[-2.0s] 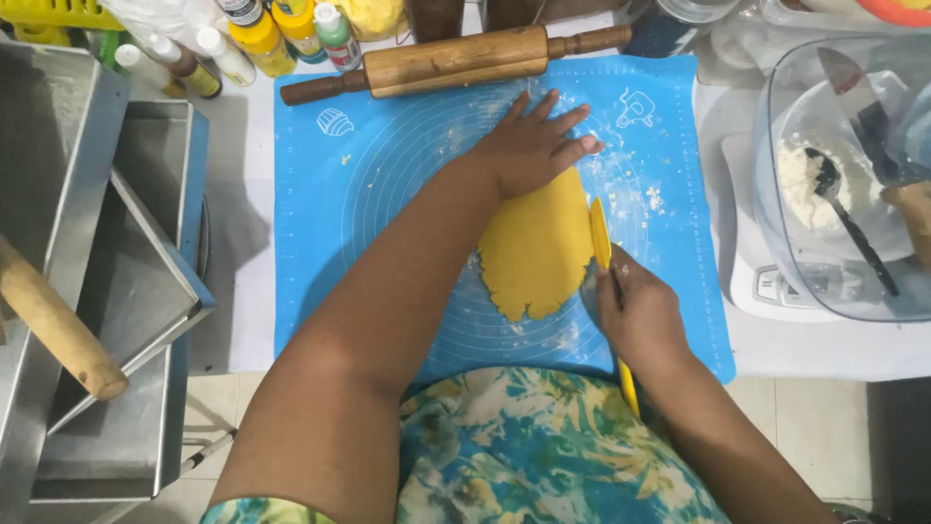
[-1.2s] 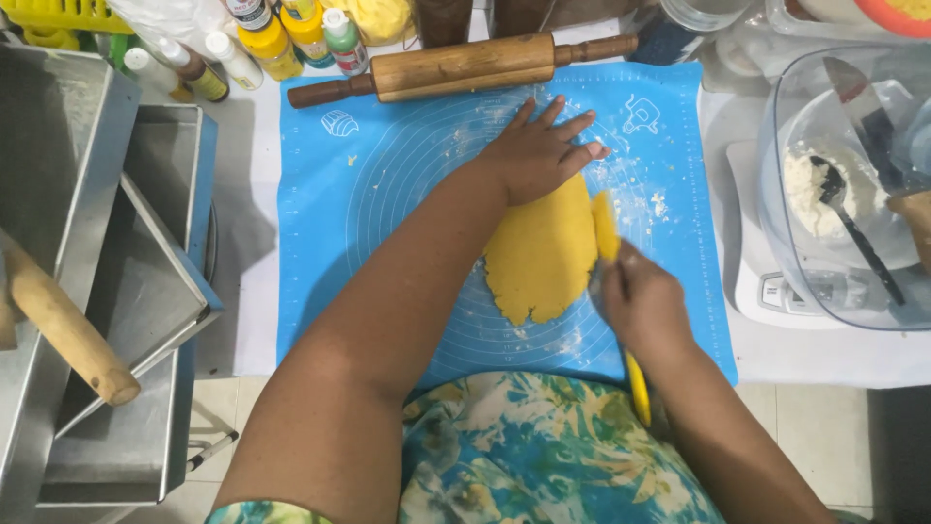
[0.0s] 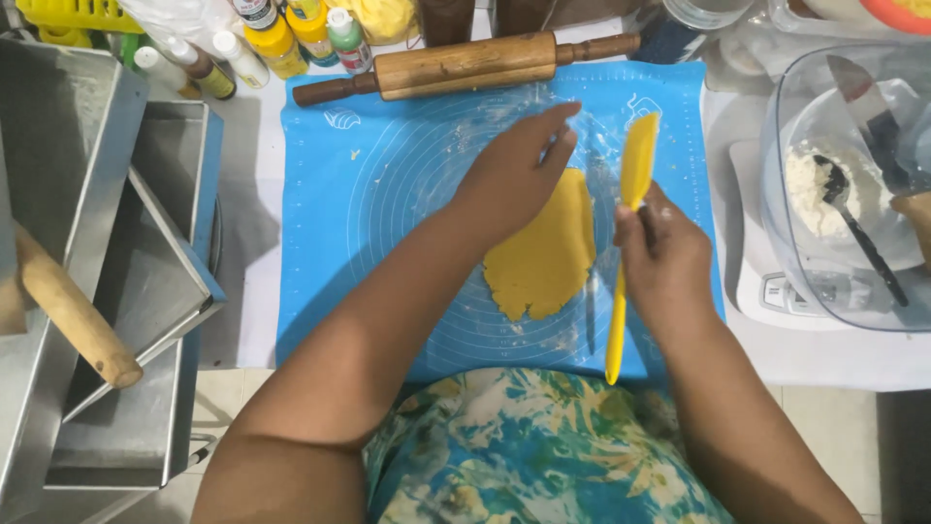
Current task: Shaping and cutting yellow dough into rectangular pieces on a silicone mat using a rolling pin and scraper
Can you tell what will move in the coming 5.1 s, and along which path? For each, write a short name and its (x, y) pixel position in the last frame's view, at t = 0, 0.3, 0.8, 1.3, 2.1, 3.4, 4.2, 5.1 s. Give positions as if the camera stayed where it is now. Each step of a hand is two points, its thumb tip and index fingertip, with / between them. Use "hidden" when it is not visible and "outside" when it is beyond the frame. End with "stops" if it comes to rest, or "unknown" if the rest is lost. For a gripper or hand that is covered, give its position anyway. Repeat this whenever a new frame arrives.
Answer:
yellow silicone spatula: (627, 245) (592, 254) (499, 297) (507, 288) (496, 280) (478, 305) (611, 237) (605, 231)
left hand: (572, 135)/(579, 104) (448, 196)/(450, 162) (443, 205)/(442, 162) stops
right hand: (625, 210)/(622, 227) (581, 205)/(596, 169) (483, 247)/(492, 186) (493, 238)/(505, 175) (494, 237)/(493, 162) (466, 259)/(470, 192) (591, 240)/(553, 200) (579, 225)/(545, 199)

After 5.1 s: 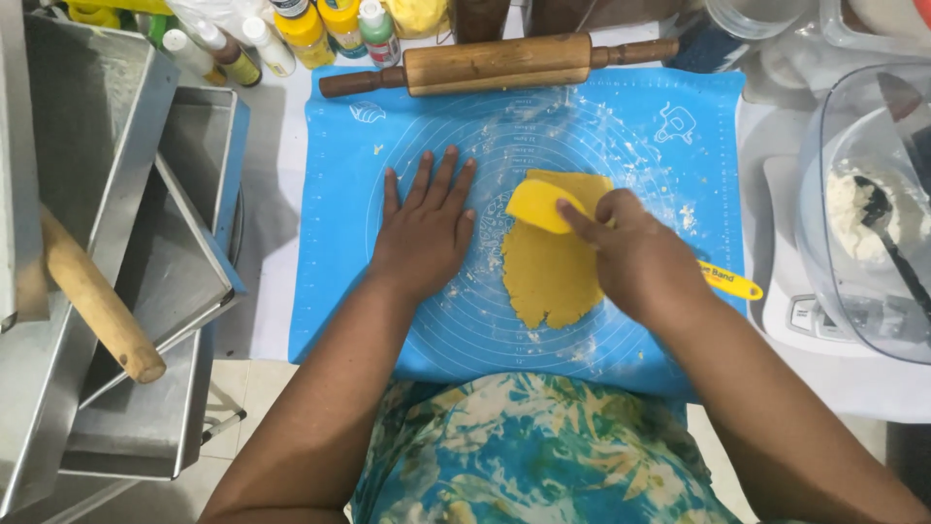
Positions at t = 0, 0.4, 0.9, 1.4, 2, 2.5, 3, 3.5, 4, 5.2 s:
yellow silicone spatula: (634, 243) (637, 222) (661, 237) (639, 231) (661, 245) (652, 244) (640, 251) (672, 314) (651, 312) (621, 315)
right hand: (608, 236)/(573, 207) (613, 213)/(585, 192) (634, 230)/(604, 197) (613, 223)/(576, 198) (629, 241)/(627, 220) (616, 231)/(615, 213) (622, 237)/(618, 210) (625, 314)/(616, 301) (622, 316)/(600, 307) (596, 320)/(569, 315)

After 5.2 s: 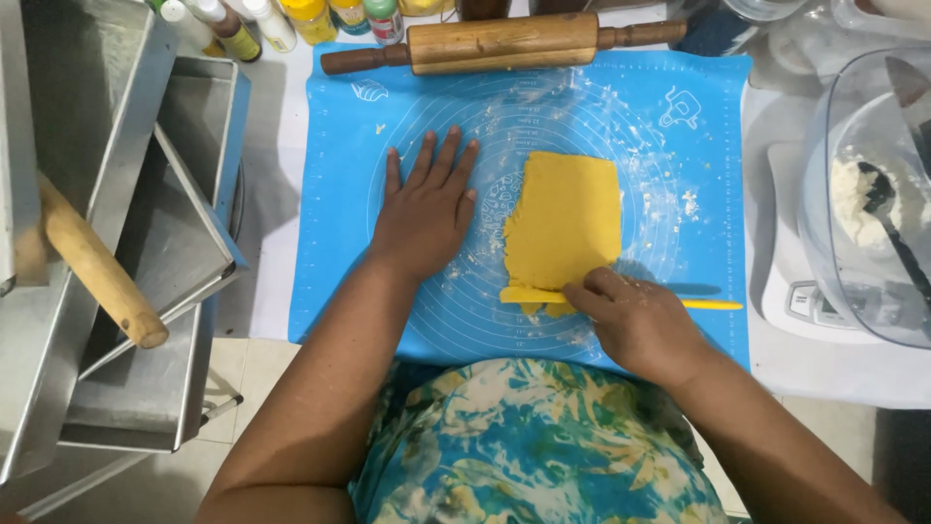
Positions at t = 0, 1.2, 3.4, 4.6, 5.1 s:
yellow silicone spatula: (621, 300) (698, 213) stops
knife with wooden handle: (918, 124) (918, 124) (920, 217) (646, 304) (652, 290)
left hand: (472, 190)/(475, 144) (472, 188)/(475, 143) (471, 191)/(475, 145) (566, 402)/(585, 392) (568, 397)/(598, 364)
right hand: (596, 305)/(568, 300) (542, 318)/(497, 304) (884, 327)/(905, 277) (638, 312)/(633, 298) (626, 295)/(620, 289)

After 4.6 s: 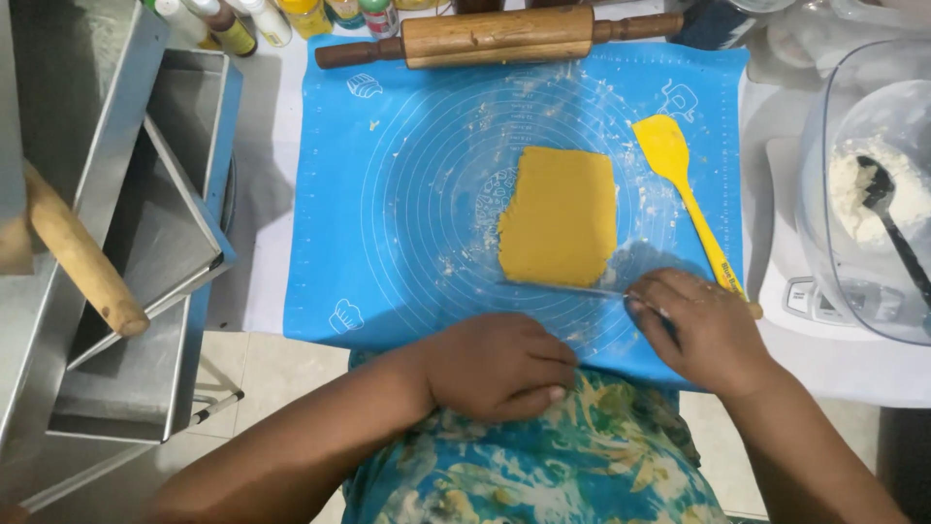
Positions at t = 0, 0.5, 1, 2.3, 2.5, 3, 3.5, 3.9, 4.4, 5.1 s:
knife with wooden handle: (637, 297) (641, 286) (638, 281) (676, 229) (684, 256) (660, 185) (641, 71) (683, 58) (606, 82) (597, 67)
wooden rolling pin with dark handles: (498, 36) (498, 36) (498, 36) (498, 36) (498, 36) (498, 36) (506, 37) (511, 70) (512, 39) (512, 39)
left hand: (558, 398)/(580, 388) (562, 392)/(593, 360) (563, 385)/(594, 361) (480, 228)/(482, 185) (497, 208)/(503, 160) (422, 113)/(427, 96) (440, 80)/(428, 20) (435, 134)/(456, 80) (449, 82)/(448, 61) (430, 43)/(435, 47)
right hand: (634, 307)/(630, 294) (623, 291)/(617, 285) (626, 285)/(614, 282) (675, 252)/(685, 228) (681, 271)/(691, 245) (664, 214)/(672, 178) (636, 81)/(637, 86) (670, 74)/(675, 63) (619, 107)/(598, 86) (610, 85)/(600, 69)

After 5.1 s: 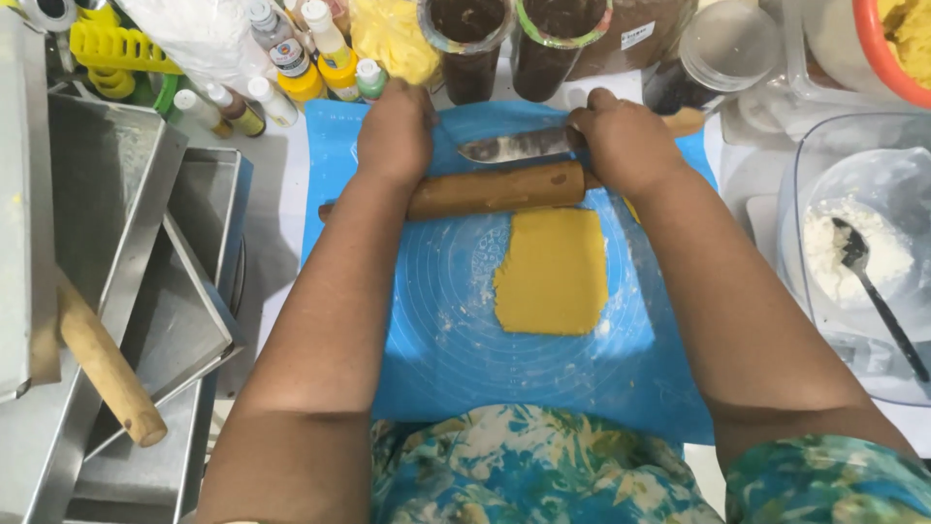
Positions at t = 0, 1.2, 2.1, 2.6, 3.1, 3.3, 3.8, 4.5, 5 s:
knife with wooden handle: (580, 137) (647, 292) (632, 305) (651, 287) (661, 296) (660, 297) (604, 298) (636, 304) (647, 303)
left hand: (424, 117)/(429, 120) (518, 240)/(508, 195) (539, 271)/(526, 206) (615, 410)/(637, 350) (504, 287)/(499, 282) (468, 256)/(464, 240) (500, 260)/(492, 214) (509, 270)/(495, 214) (506, 268)/(491, 217)
right hand: (594, 150)/(584, 135) (640, 293)/(653, 265) (626, 287)/(642, 263) (648, 270)/(657, 250) (659, 264)/(667, 263) (658, 266)/(668, 273) (606, 279)/(615, 265) (632, 279)/(643, 266) (647, 277)/(655, 264)

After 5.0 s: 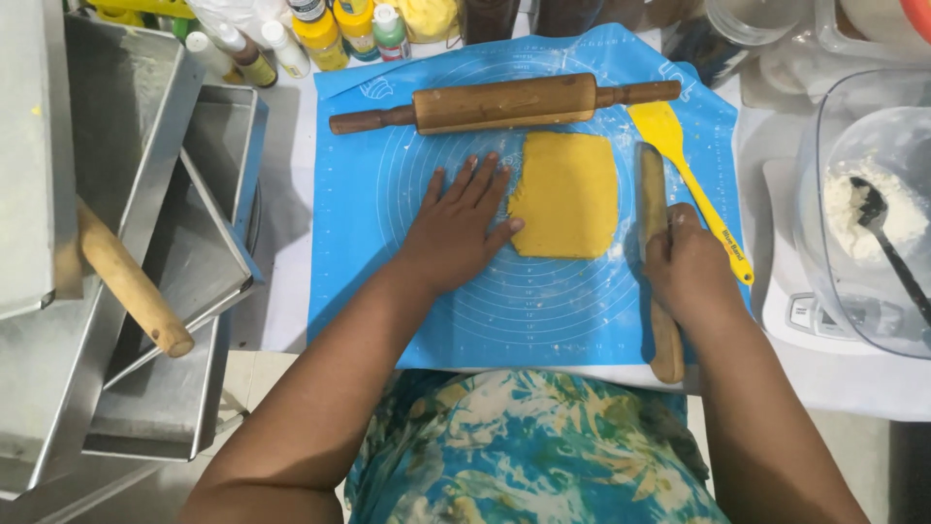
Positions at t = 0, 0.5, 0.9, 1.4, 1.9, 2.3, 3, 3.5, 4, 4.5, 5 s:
knife with wooden handle: (659, 262) (571, 264) (538, 282) (531, 284) (530, 282) (531, 280) (571, 251) (647, 261) (641, 261) (628, 266) (629, 269)
thin yellow dough strip: hidden hidden hidden (512, 218) (512, 218) (512, 218) (467, 221) (479, 224) (469, 203) hidden hidden
left hand: (522, 220)/(507, 172) (488, 220)/(487, 180) (491, 223)/(488, 180) (490, 223)/(487, 179) (489, 222)/(487, 178) (488, 221)/(487, 179) (481, 244)/(471, 189) (480, 230)/(480, 220) (473, 193)/(468, 179) (551, 210)/(544, 207) outside
right hand: (660, 235)/(668, 224) (566, 242)/(573, 228) (538, 255)/(547, 229) (535, 270)/(537, 235) (537, 276)/(541, 258) (534, 265)/(542, 214) (577, 224)/(575, 193) (670, 230)/(684, 187) (655, 232)/(665, 189) (645, 239)/(650, 202) (646, 241)/(650, 204)

